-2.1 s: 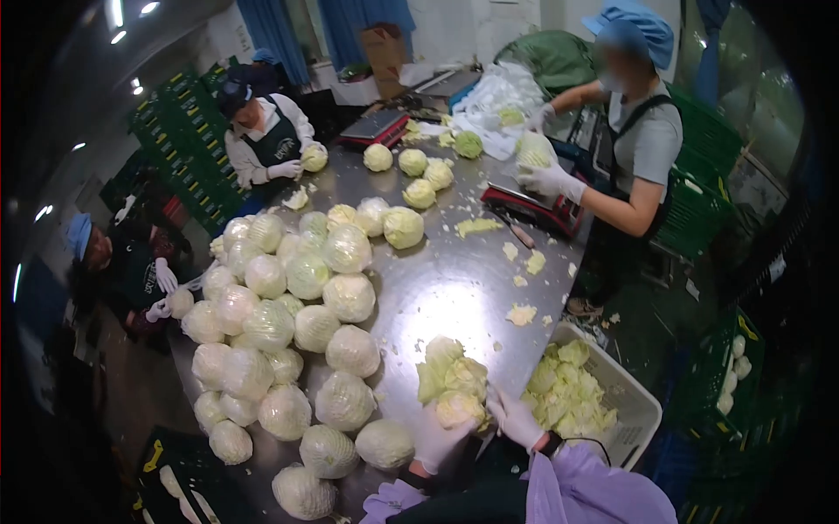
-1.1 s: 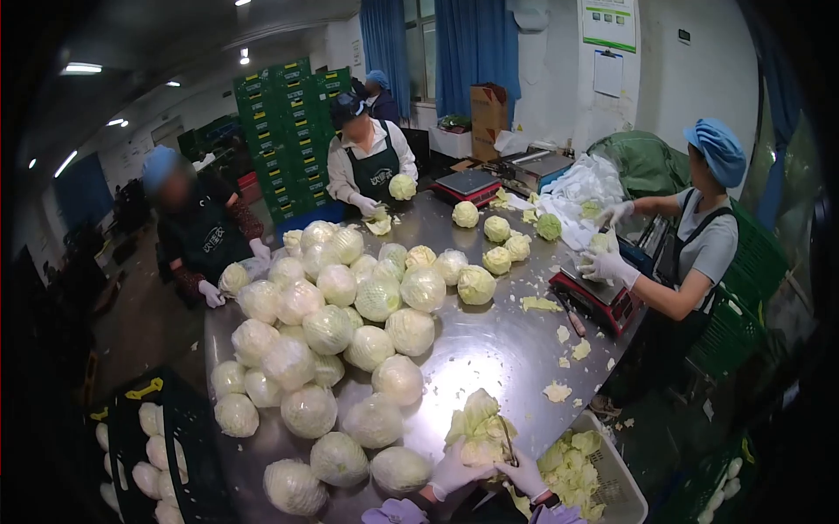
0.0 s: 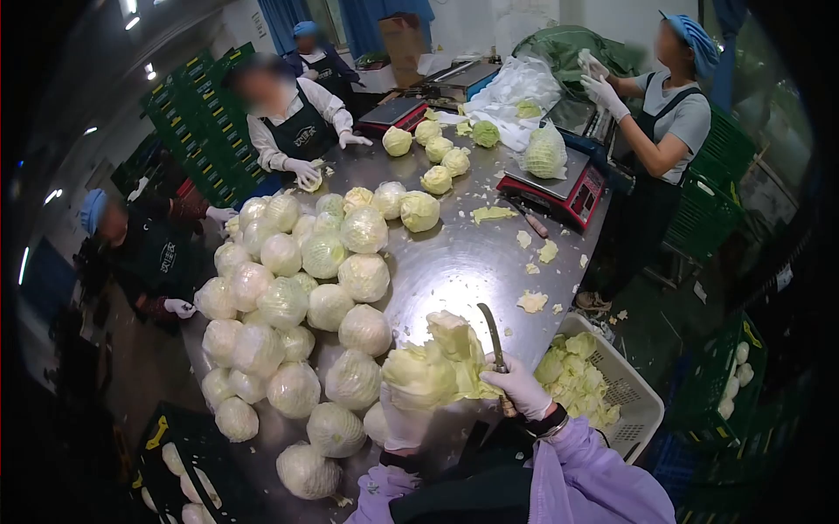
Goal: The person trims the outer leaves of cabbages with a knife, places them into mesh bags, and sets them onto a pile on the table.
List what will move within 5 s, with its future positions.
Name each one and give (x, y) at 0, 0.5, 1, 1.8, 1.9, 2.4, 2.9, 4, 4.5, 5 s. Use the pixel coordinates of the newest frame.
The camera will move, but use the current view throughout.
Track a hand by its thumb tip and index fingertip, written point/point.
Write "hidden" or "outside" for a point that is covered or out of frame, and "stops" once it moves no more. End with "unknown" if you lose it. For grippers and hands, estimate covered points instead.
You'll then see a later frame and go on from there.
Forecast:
curved knife with wooden handle: (499, 359) (569, 371) (476, 390) (486, 383) (480, 396) (491, 399) (501, 399) (519, 351) (471, 406) (504, 368)
pale yellow cabbage: (417, 377) (430, 382) (447, 401) (463, 409) (464, 413) (465, 418) (462, 414) (432, 425) (432, 425) (442, 439)
bunch of outer cabbage leaves: (461, 364) (543, 399) hidden hidden hidden hidden hidden hidden hidden hidden
left hand: (417, 386)/(418, 360) (399, 378)/(424, 360) (437, 399)/(434, 384) (441, 402)/(460, 393) (446, 407)/(461, 395) (456, 416)/(469, 406) (458, 415)/(470, 403) (405, 410)/(439, 406) (405, 411)/(440, 407) (430, 424)/(457, 417)
right hand: (483, 376)/(479, 368) (551, 386)/(558, 367) (473, 401)/(476, 385) (478, 417)/(477, 379) (479, 422)/(470, 386) (492, 433)/(492, 409) (500, 429)/(507, 418) (510, 382)/(519, 344) (457, 419)/(462, 406) (494, 373)/(486, 383)

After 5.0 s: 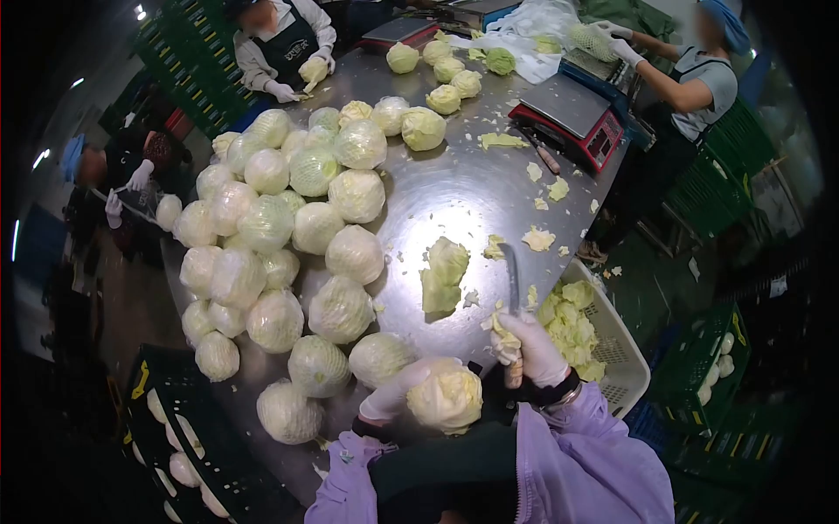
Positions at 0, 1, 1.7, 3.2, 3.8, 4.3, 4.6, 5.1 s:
curved knife with wooden handle: (514, 312) (517, 319) hidden (483, 229) (568, 277) (450, 362) (503, 334) (450, 350)
pale yellow cabbage: (444, 397) (438, 356) (492, 292) (495, 168) (493, 103) stops
pale green cabbage: (380, 360) (380, 360) (380, 360) (380, 360) (421, 360) (412, 364) (422, 357) (424, 351)
clear plastic wrap with white mesh: (380, 360) (380, 360) (380, 360) (380, 360) (421, 360) (412, 364) (422, 357) (424, 351)
left hand: (426, 370)/(454, 363) (384, 338)/(416, 333) (386, 349)/(399, 338) (402, 373)/(393, 361) (426, 379)/(396, 341) (410, 384)/(374, 352) (432, 373)/(394, 339) (437, 354)/(401, 331)
right hand: (502, 317)/(492, 327) (505, 337)/(501, 313) (515, 286)/(481, 296) (468, 216)/(466, 209) (559, 284)/(568, 264) (444, 370)/(436, 358) (493, 344)/(492, 333) (455, 364)/(460, 362)

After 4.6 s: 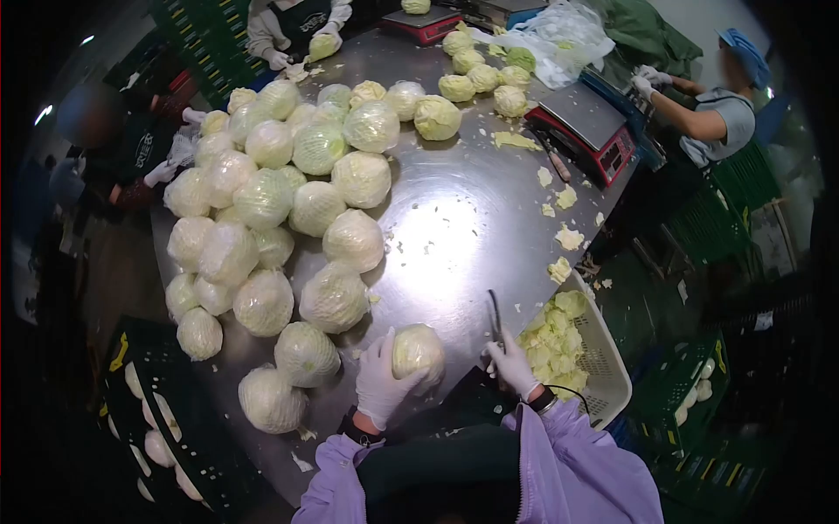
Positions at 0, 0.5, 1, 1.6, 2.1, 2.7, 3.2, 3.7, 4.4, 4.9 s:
curved knife with wooden handle: (499, 338) (446, 351) (455, 348) (466, 346) (436, 304) (421, 341) (453, 340) hidden hidden hidden
pale green cabbage: (416, 355) (418, 347) (421, 340) (409, 341) (405, 347) (410, 372) (424, 362) (422, 345) (432, 348) (438, 351)
clear plastic wrap with white mesh: (416, 355) (418, 347) (421, 340) (409, 341) (405, 347) (410, 372) (424, 362) (422, 345) (432, 348) (438, 351)
left hand: (427, 373)/(390, 334) (433, 354)/(397, 326) (428, 344)/(397, 327) (399, 341)/(382, 324) (398, 349)/(377, 321) (397, 360)/(400, 344) (389, 354)/(391, 358) (426, 375)/(417, 347) (413, 346)/(411, 340) (441, 346)/(434, 343)
right hand: (488, 348)/(487, 336) (450, 365)/(455, 363) (449, 357)/(454, 353) (473, 358)/(475, 352) (425, 320)/(435, 315) (414, 354)/(411, 361) (440, 366)/(446, 355) (439, 360)/(434, 336) (426, 347)/(429, 306) (738, 436)/(795, 333)

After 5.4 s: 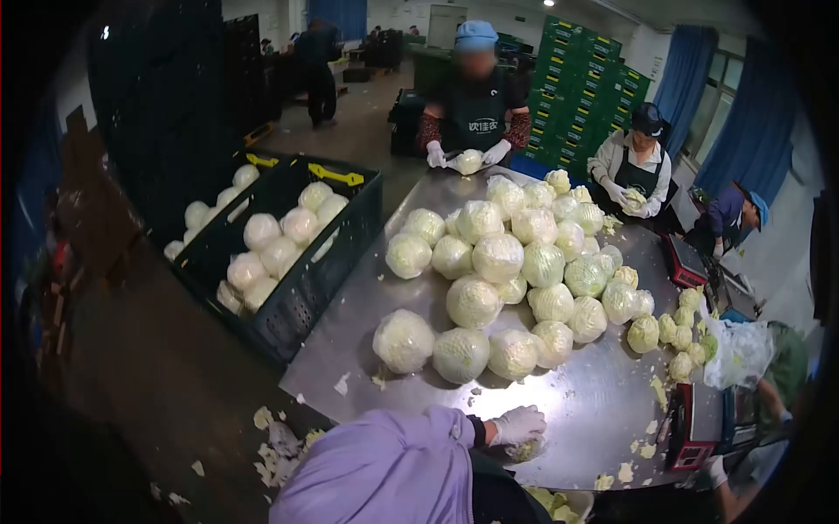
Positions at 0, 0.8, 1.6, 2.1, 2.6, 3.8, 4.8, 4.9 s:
curved knife with wooden handle: hidden hidden hidden hidden hidden (535, 436) (551, 424) (574, 425)
clear plastic wrap with white mesh: (523, 440) (523, 439) (519, 439) (521, 439) (519, 439) (511, 445) (518, 419) (541, 425)
left hand: (537, 441)/(536, 433) (537, 436)/(534, 432) (534, 434)/(533, 430) (537, 432)/(532, 430) (527, 439)/(537, 433) (533, 440)/(531, 436) (522, 395)/(520, 399) (540, 401)/(539, 397)
right hand: outside (576, 520)/(569, 522) (597, 476)/(596, 470) unknown

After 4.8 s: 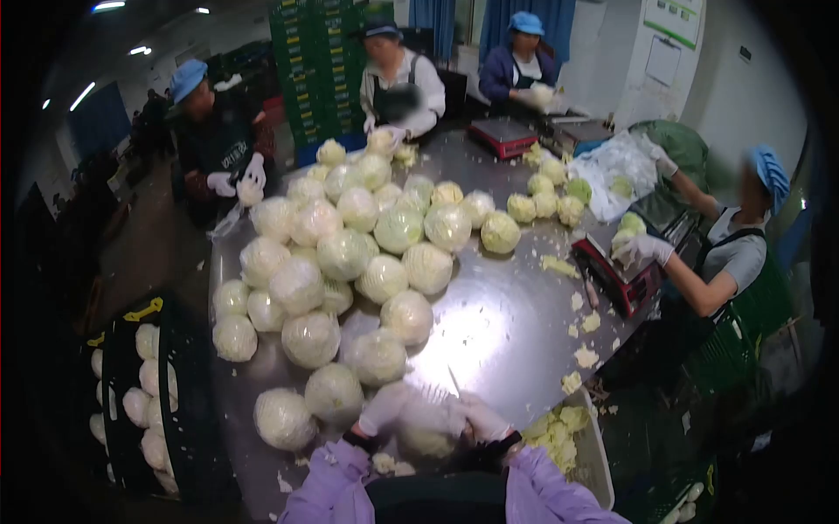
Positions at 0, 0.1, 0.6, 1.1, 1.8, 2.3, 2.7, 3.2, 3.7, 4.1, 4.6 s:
curved knife with wooden handle: (460, 397) (483, 382) (612, 417) (592, 279) (580, 352) (603, 449) (496, 430) (472, 420) (485, 397) (492, 391) (486, 421)
pale green cabbage: (427, 432) (431, 431) (448, 424) (452, 419) (453, 402) (437, 390) (464, 421) (458, 414) (466, 414) (452, 418) (454, 419)
clear plastic wrap with white mesh: (431, 407) (454, 400) (583, 428) (589, 272) (576, 352) (536, 483) hidden hidden hidden hidden hidden
small cabbage leaf scraps: (582, 320) (582, 320) (582, 320) (588, 330) (597, 344) hidden hidden hidden hidden hidden hidden
left hand: (411, 392)/(414, 394) (427, 390)/(427, 384) (456, 448)/(450, 408) (452, 444)/(452, 403) (454, 419)/(446, 383) (427, 377)/(435, 371) (438, 402)/(458, 400) (466, 429)/(445, 394) (473, 426)/(453, 385) (457, 436)/(442, 396) (462, 434)/(435, 399)
right hand: (449, 405)/(441, 403) (468, 395)/(464, 388) (603, 421)/(599, 417) (576, 291)/(577, 284) (574, 359)/(584, 354) (593, 446)/(596, 441) (492, 423)/(483, 410) (474, 427)/(485, 402) (485, 406)/(486, 394) (492, 397)/(495, 385) (480, 425)/(484, 408)

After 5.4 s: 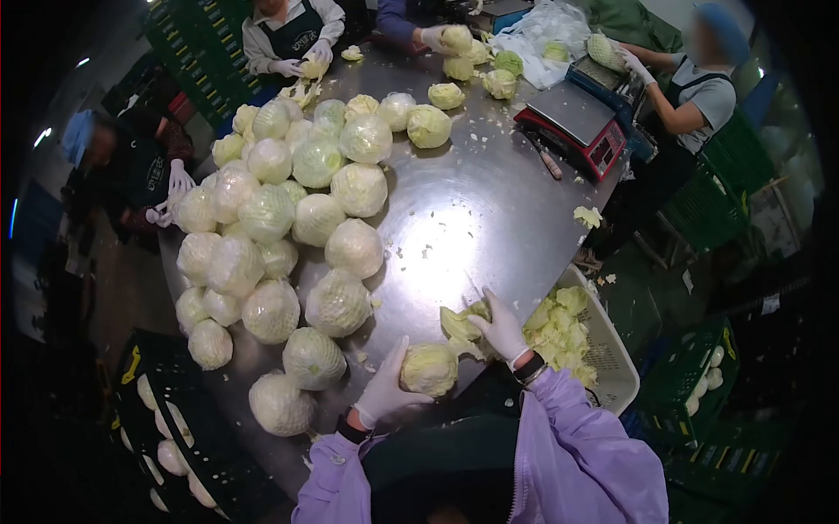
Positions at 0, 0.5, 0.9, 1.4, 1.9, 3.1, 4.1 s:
curved knife with wooden handle: (484, 301) (483, 341) (453, 345) (439, 353) (435, 336) (460, 300) (464, 332)
pale green cabbage: (429, 369) (409, 356) (413, 345) (419, 347) (420, 343) (405, 348) (423, 339)
bunch of torn cabbage leaves: (463, 326) (471, 326) (460, 314) (460, 314) (460, 314) (439, 303) hidden
left hand: (430, 397)/(408, 342) (394, 363)/(401, 338) (400, 352)/(410, 328) (414, 349)/(398, 345) (410, 340)/(399, 341) (406, 342)/(388, 322) (409, 365)/(365, 327)
right hand: (477, 306)/(483, 295) (476, 350)/(478, 345) (451, 372)/(458, 369) (445, 359)/(446, 331) (437, 342)/(443, 316) (443, 306)/(448, 301) (457, 324)/(441, 333)

